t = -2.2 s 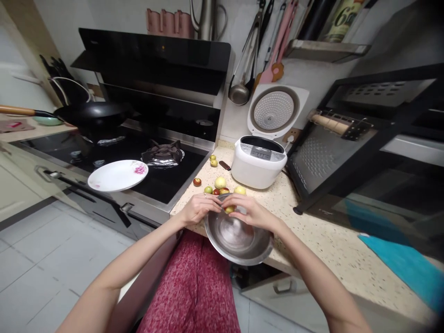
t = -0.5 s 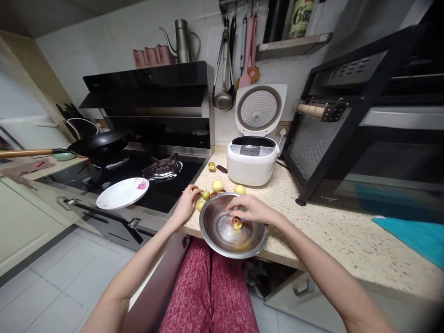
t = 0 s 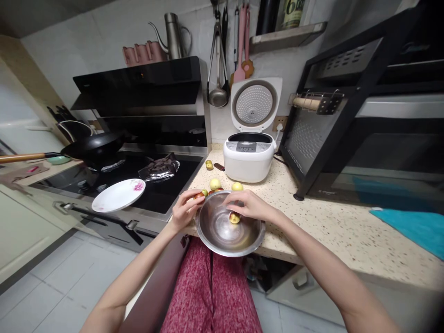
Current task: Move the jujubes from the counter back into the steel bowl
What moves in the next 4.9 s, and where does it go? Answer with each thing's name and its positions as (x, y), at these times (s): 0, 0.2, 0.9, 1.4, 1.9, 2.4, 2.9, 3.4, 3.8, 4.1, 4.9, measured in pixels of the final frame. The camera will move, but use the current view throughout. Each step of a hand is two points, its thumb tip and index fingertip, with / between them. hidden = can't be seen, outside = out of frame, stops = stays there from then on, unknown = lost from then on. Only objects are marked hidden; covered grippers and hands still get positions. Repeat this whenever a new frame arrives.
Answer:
red jujube with yellow tip: (198, 197) (206, 196) (223, 208) (228, 197) (226, 200) (226, 207) (235, 223) stops
yellow-green jujube: (198, 204) (198, 204) (198, 204) hidden hidden hidden hidden hidden (197, 205) (197, 204) (221, 204)
left hand: (199, 202)/(204, 197) (205, 206)/(210, 200) (220, 221)/(231, 212) (202, 221)/(218, 207) (201, 219)/(219, 209) (201, 218)/(219, 211) (201, 217)/(219, 212) (201, 198)/(203, 187) (202, 207)/(202, 198) (202, 208)/(203, 201) (226, 214)/(230, 203)
right hand: (226, 207)/(222, 207) (226, 205)/(220, 203) (222, 220)/(216, 210) (228, 207)/(222, 197) (229, 210)/(222, 201) (229, 217)/(223, 209) (229, 215)/(227, 215) (229, 210)/(226, 212) (229, 210)/(226, 213) (229, 209)/(226, 213) (223, 211)/(219, 197)

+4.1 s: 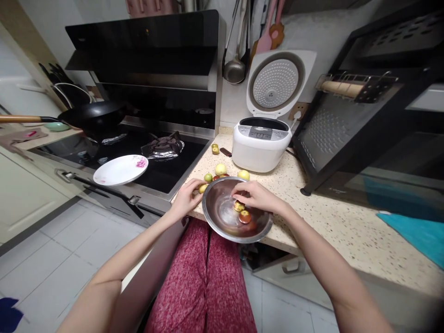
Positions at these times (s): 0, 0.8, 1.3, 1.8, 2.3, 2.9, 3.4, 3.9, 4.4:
steel bowl: (237, 210) (237, 210) (237, 210) (238, 209) (245, 228) (245, 225) (245, 225) (239, 221) (240, 221)
yellow-green jujube: (203, 188) (237, 191) (235, 201) stops
red-brown jujube: hidden hidden hidden hidden (213, 186) (212, 186) (212, 187) (220, 204) (222, 216)
left hand: (207, 192)/(208, 185) (233, 201)/(239, 191) (212, 196)/(227, 194) (213, 224)/(223, 218) (219, 239)/(221, 235) (207, 226)/(225, 206) (214, 193)/(221, 190) (224, 210)/(230, 202) (230, 227)/(233, 221)
right hand: (234, 196)/(231, 199) (230, 198)/(227, 183) (232, 211)/(226, 205) (244, 180)/(239, 179) (245, 176)/(241, 176) (236, 193)/(230, 187) (236, 191)/(227, 188) (235, 187)/(225, 185) (235, 187)/(225, 185)

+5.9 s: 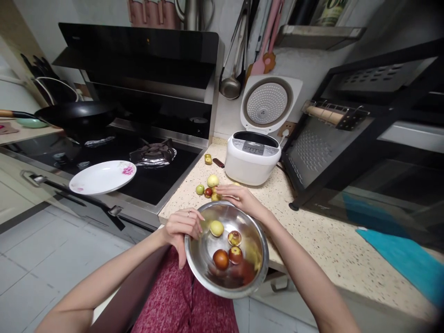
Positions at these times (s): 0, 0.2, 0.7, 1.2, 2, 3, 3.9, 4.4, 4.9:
steel bowl: (226, 249) (222, 243) (222, 247) (224, 237) (226, 231) (221, 235) (222, 228) stops
speckled yellow-green jujube: (215, 196) (217, 197) (223, 198) (231, 192) (225, 223) (216, 237) stops
half red, half yellow jujube: (221, 191) (221, 191) (221, 191) (221, 191) (221, 191) (223, 191) (223, 201) (221, 219) (220, 224)
left hand: (183, 279)/(196, 242) (177, 256)/(190, 238) (188, 257)/(190, 244) (197, 243)/(198, 239) (201, 249)/(201, 234) (189, 274)/(196, 241) (198, 260)/(197, 235) (199, 255)/(197, 235) (197, 258)/(197, 236)
right hand: (221, 198)/(213, 193) (217, 204)/(207, 201) (224, 202)/(216, 198) (229, 199)/(223, 188) (225, 232)/(214, 224) (227, 193)/(218, 187) (226, 209)/(221, 196) (225, 229)/(216, 219) (223, 227)/(220, 222)

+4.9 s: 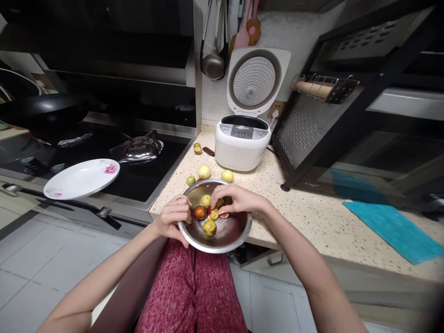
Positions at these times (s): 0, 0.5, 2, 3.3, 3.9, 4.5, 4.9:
steel bowl: (214, 216) (216, 217) (216, 217) (208, 211) stops
green jujube: (191, 180) (189, 177) (195, 211) stops
oval golden jujube: (198, 150) (198, 150) (198, 150) (196, 150) (219, 198) (225, 214) (225, 214)
left hand: (190, 250)/(190, 228) (194, 179)/(200, 173) (190, 195)/(199, 202) (171, 195)/(189, 203) stops
right hand: (216, 216)/(212, 212) (213, 195)/(213, 197) (216, 182)/(214, 183) (197, 153)/(195, 155) (218, 205)/(210, 199) (216, 202)/(211, 196) (204, 153)/(194, 146)

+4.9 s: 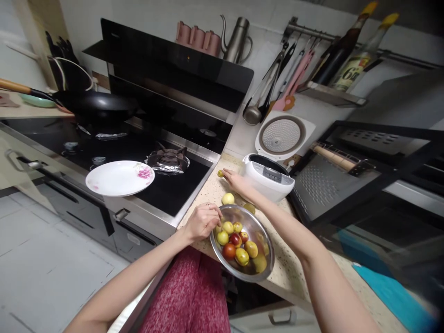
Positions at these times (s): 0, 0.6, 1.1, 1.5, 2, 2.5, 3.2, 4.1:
steel bowl: (241, 243) (243, 244) (242, 242) (240, 242) (238, 241) (238, 241) (241, 244) (249, 274)
small olive-yellow jujube: (221, 173) (218, 172) (232, 185) (242, 216) (236, 220) (232, 224) (228, 220) (228, 220)
left hand: (218, 220)/(220, 230) (219, 221)/(219, 229) (218, 221)/(220, 229) (217, 221)/(219, 230) (218, 221)/(220, 230) (218, 221)/(220, 231) (221, 265)/(233, 244) outside/(240, 305)
right hand: (229, 180)/(220, 172) (221, 176)/(218, 175) (233, 189)/(227, 183) (243, 224)/(240, 214) (242, 225)/(232, 217) (240, 230)/(232, 229) (243, 215)/(237, 208) (225, 214)/(218, 210)

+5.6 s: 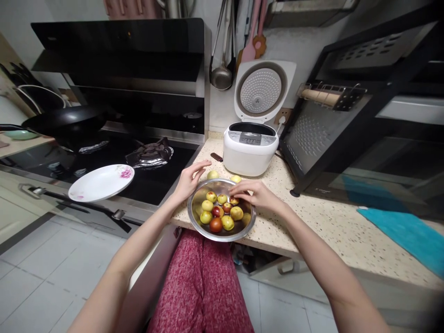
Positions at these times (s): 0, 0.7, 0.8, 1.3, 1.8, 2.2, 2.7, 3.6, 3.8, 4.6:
large round pale green jujube: (213, 175) (213, 175) (213, 175) (207, 171) (206, 171) (206, 169) (213, 194) (220, 197) stops
large oval pale yellow jujube: (236, 179) hidden hidden hidden hidden hidden hidden (244, 172) (237, 186) (231, 207)
left hand: (205, 168)/(211, 164) (209, 181)/(218, 173) (208, 180)/(215, 172) (207, 182)/(215, 174) (207, 177)/(209, 167) (208, 176)/(206, 163) (212, 204)/(219, 189) (195, 200)/(214, 194) stops
right hand: (235, 194)/(229, 196) (238, 183)/(228, 177) (238, 184)/(228, 177) (238, 186)/(226, 178) (237, 186)/(226, 179) (237, 188)/(228, 178) (235, 188)/(227, 179) (242, 179)/(237, 168) (236, 195)/(232, 180) (234, 221)/(222, 198)

